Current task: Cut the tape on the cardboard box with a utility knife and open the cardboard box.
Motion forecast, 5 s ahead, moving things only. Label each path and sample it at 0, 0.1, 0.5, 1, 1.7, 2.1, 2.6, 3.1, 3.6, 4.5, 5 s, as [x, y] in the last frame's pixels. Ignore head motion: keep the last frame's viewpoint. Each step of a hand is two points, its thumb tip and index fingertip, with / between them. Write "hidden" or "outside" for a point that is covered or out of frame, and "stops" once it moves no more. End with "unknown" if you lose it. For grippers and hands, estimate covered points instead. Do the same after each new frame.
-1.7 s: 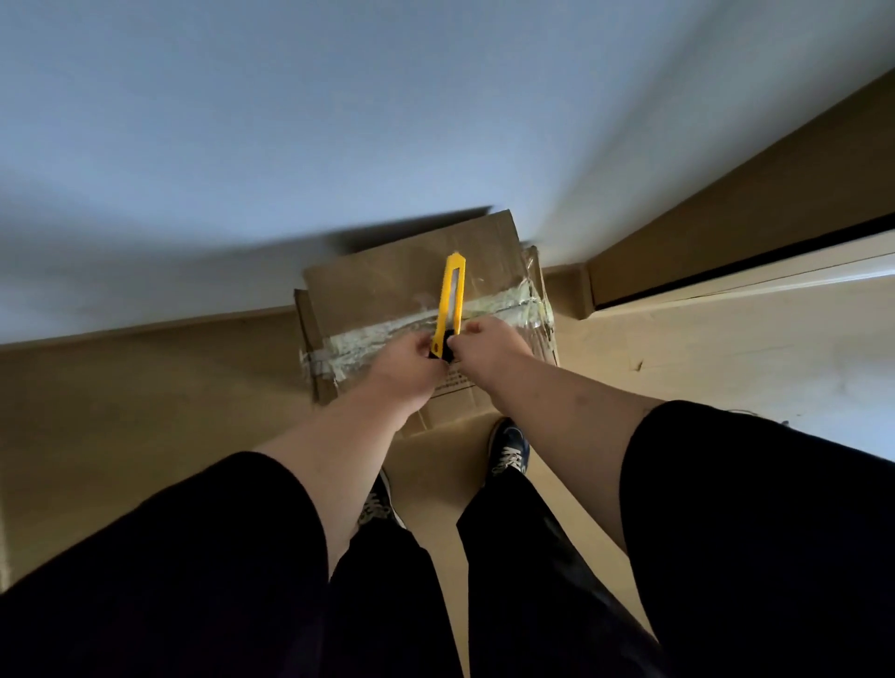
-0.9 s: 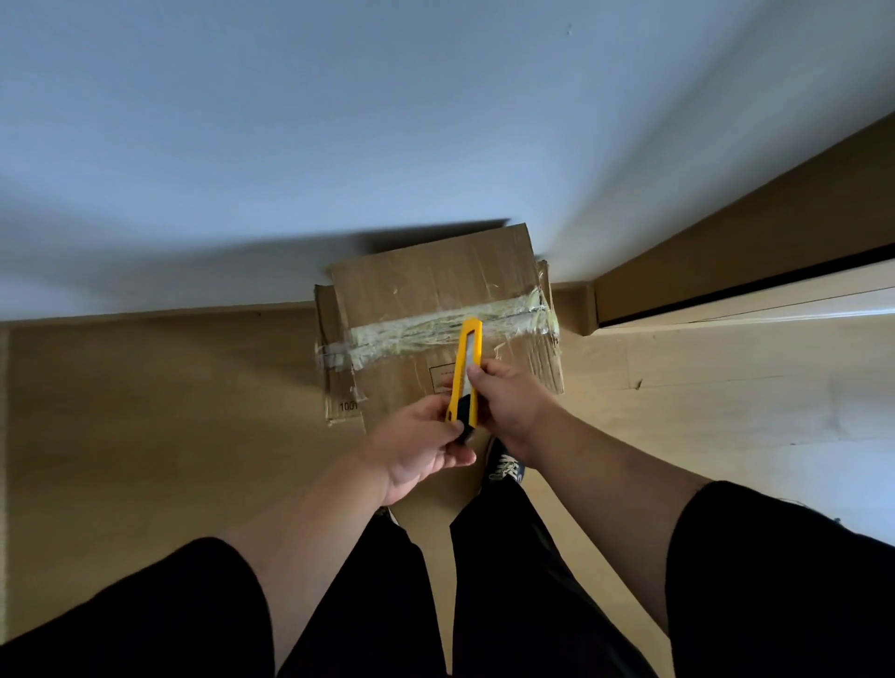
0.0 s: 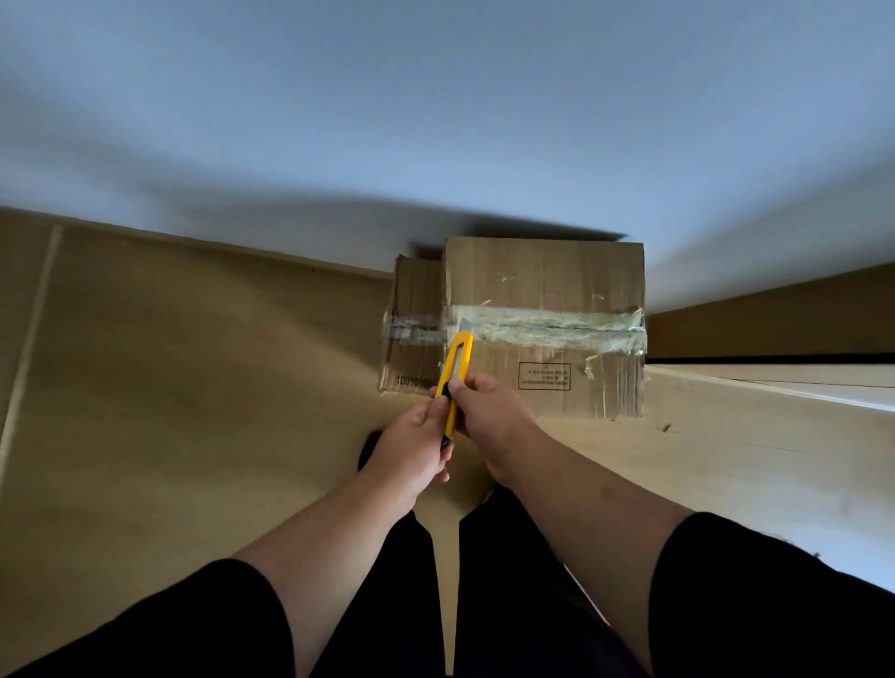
yellow utility knife: [452, 387] [445, 382] [459, 382] [461, 375] [450, 365] [454, 364] [453, 386] [449, 404] [462, 414] [486, 323] [495, 324]
left hand: [442, 395]/[457, 427] [437, 389]/[453, 420] [419, 396]/[426, 421] [446, 271]/[443, 278] [455, 280]/[450, 283] [453, 280]/[451, 290] [451, 278]/[449, 283] [450, 276]/[448, 289] [451, 280]/[446, 273] [456, 295]/[450, 286] [457, 294]/[451, 282]
right hand: [449, 376]/[433, 392] [442, 365]/[427, 382] [455, 344]/[442, 368] [455, 335]/[449, 359] [444, 329]/[451, 344] [454, 347]/[453, 330] [444, 359]/[449, 363] [446, 399]/[453, 364] [451, 373]/[449, 395] [475, 320]/[483, 319] [489, 321]/[501, 322]

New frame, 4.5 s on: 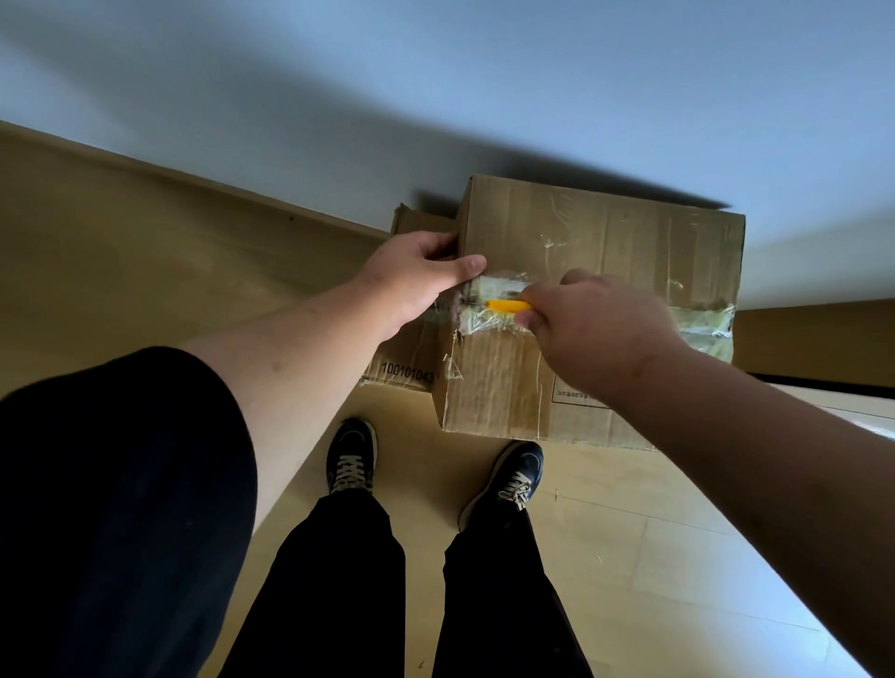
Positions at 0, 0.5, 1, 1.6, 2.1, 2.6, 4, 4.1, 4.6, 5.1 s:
yellow utility knife: [529, 308] [541, 311] [567, 316] [667, 334] [721, 341] [785, 352] [744, 387] [735, 391] [725, 397] [724, 397]
taped brown cardboard box: [590, 315] [596, 315] [600, 317] [605, 321] [611, 318] [604, 318] [578, 306] stops
left hand: [486, 262]/[475, 249] [488, 261]/[478, 244] [493, 256]/[468, 183] [511, 280]/[534, 232] [580, 309]/[563, 240] [577, 311]/[558, 246] [666, 319]/[629, 245] [664, 318]/[632, 243] [680, 318]/[637, 243] [669, 317]/[640, 240]
right hand: [516, 302]/[522, 301] [535, 306]/[547, 309] [556, 311]/[571, 318] [665, 326]/[667, 336] [719, 333]/[721, 344] [777, 349]/[783, 358] [748, 365]/[732, 385] [735, 359]/[717, 379] [728, 352]/[711, 374] [723, 383]/[722, 396]

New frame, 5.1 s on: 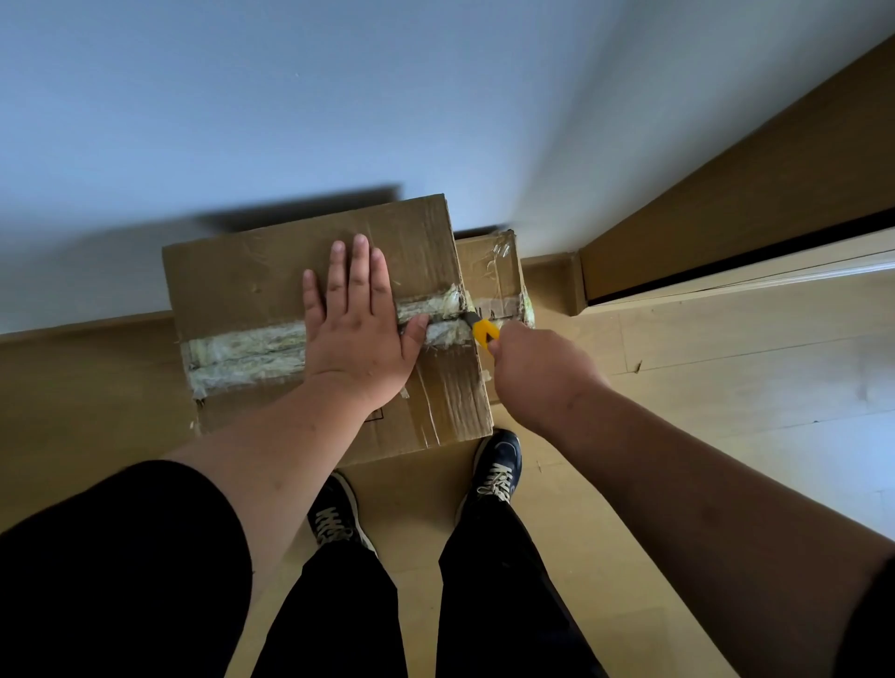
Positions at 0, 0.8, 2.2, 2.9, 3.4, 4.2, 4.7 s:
yellow utility knife: [509, 356] [519, 405] [405, 398] [382, 394] [506, 345] stops
left hand: [420, 306]/[367, 246] [415, 312]/[365, 252] [314, 393]/[314, 351] [267, 400]/[269, 363] [341, 402]/[342, 355] [410, 380]/[393, 317] [413, 381]/[399, 318]
right hand: [502, 344]/[507, 356] [509, 383]/[519, 401] [411, 388]/[391, 367] [387, 414]/[374, 366] [505, 351]/[502, 357] [511, 348]/[519, 349] [509, 338]/[518, 337]

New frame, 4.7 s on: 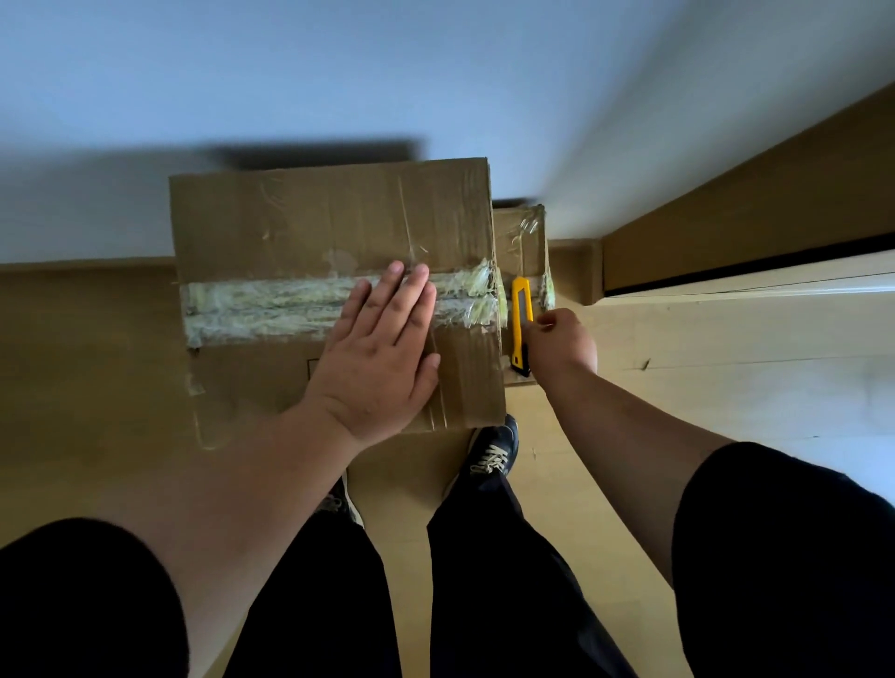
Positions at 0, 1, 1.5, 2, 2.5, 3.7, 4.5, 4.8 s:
yellow utility knife: [522, 326] hidden hidden [505, 345] stops
taped brown cardboard box: [340, 303] [332, 306] [309, 315] [274, 348] [307, 364] [335, 324] [330, 316] [338, 334]
left hand: [433, 350]/[424, 281] [248, 350]/[171, 305] [187, 324]/[187, 343] [135, 409]/[146, 444] [235, 563]/[238, 521] [212, 320]/[186, 298] [163, 151]/[165, 146] [162, 135]/[171, 154]
right hand: [530, 317]/[538, 318] [440, 322]/[492, 308] [461, 296]/[480, 321] [476, 385]/[498, 412] [460, 548]/[453, 562] [460, 337]/[468, 298] [465, 143]/[467, 124] [488, 114]/[484, 159]

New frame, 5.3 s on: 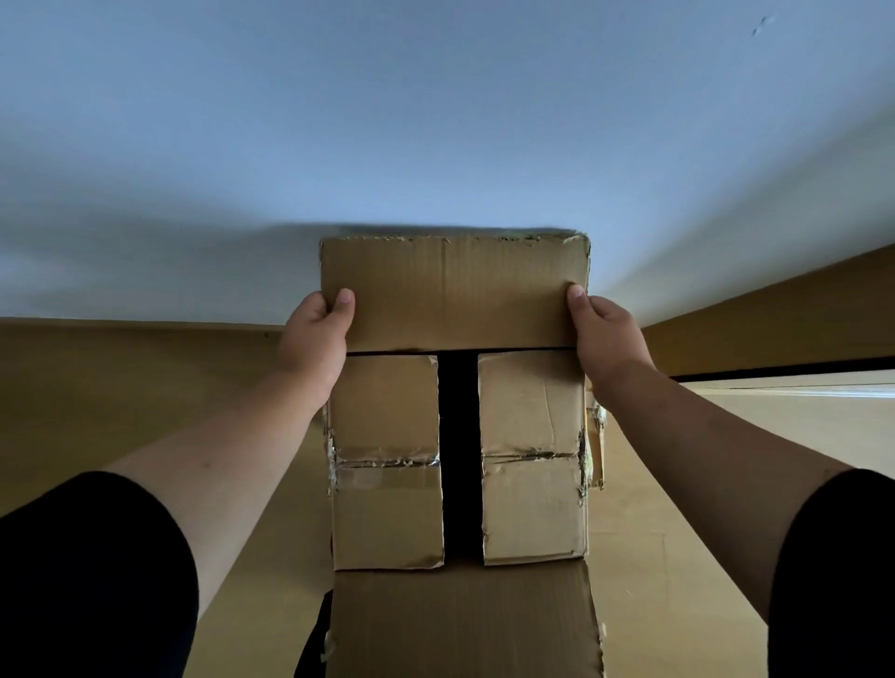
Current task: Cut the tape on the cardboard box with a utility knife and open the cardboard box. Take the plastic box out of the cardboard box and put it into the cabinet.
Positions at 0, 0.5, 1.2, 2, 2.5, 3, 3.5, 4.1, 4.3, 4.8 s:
taped brown cardboard box: [459, 459] [456, 475] [456, 454] [452, 468] [455, 470] [470, 488] [450, 497] [454, 468] [451, 466] [449, 478]
left hand: [345, 287]/[346, 323] [354, 307]/[348, 323] [376, 308]/[360, 312] [356, 289]/[336, 287] [432, 369]/[373, 319] [407, 420]/[371, 353] [255, 427]/[203, 385] [339, 462]/[308, 407] [336, 461]/[333, 424] [360, 438]/[323, 394]
right hand: [578, 284]/[567, 328] [548, 302]/[553, 331] [526, 311]/[538, 319] [541, 302]/[564, 281] [471, 425]/[489, 350] [598, 410]/[609, 382] [648, 447]/[660, 422] [564, 470]/[573, 432] [561, 467]/[565, 426] [551, 449]/[588, 408]

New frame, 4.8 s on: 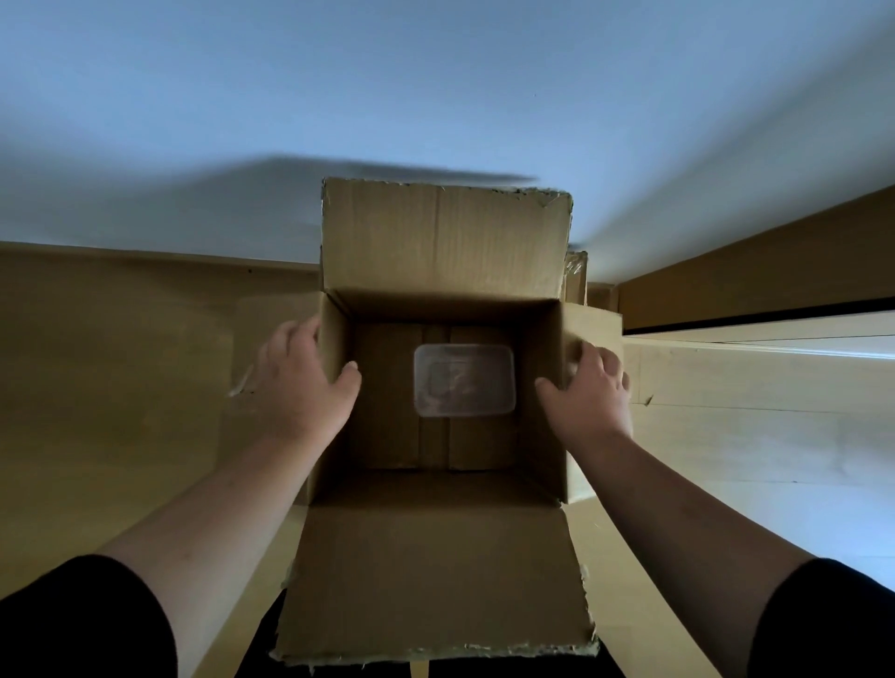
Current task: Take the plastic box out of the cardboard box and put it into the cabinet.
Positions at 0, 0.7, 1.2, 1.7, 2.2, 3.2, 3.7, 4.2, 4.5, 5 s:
taped brown cardboard box: [442, 401] [426, 413] [426, 413] [426, 413] [426, 413] [426, 413] hidden hidden hidden hidden
clear plastic box: [464, 380] [464, 379] [449, 374] [425, 418] outside hidden hidden hidden hidden outside
left hand: [353, 362]/[315, 317] [426, 385]/[412, 373] [409, 385]/[402, 381] [345, 438]/[347, 413] outside/[128, 654] outside unknown
right hand: [543, 380]/[581, 342] [481, 384]/[495, 375] [476, 382]/[499, 359] [496, 452]/[523, 399] outside unknown

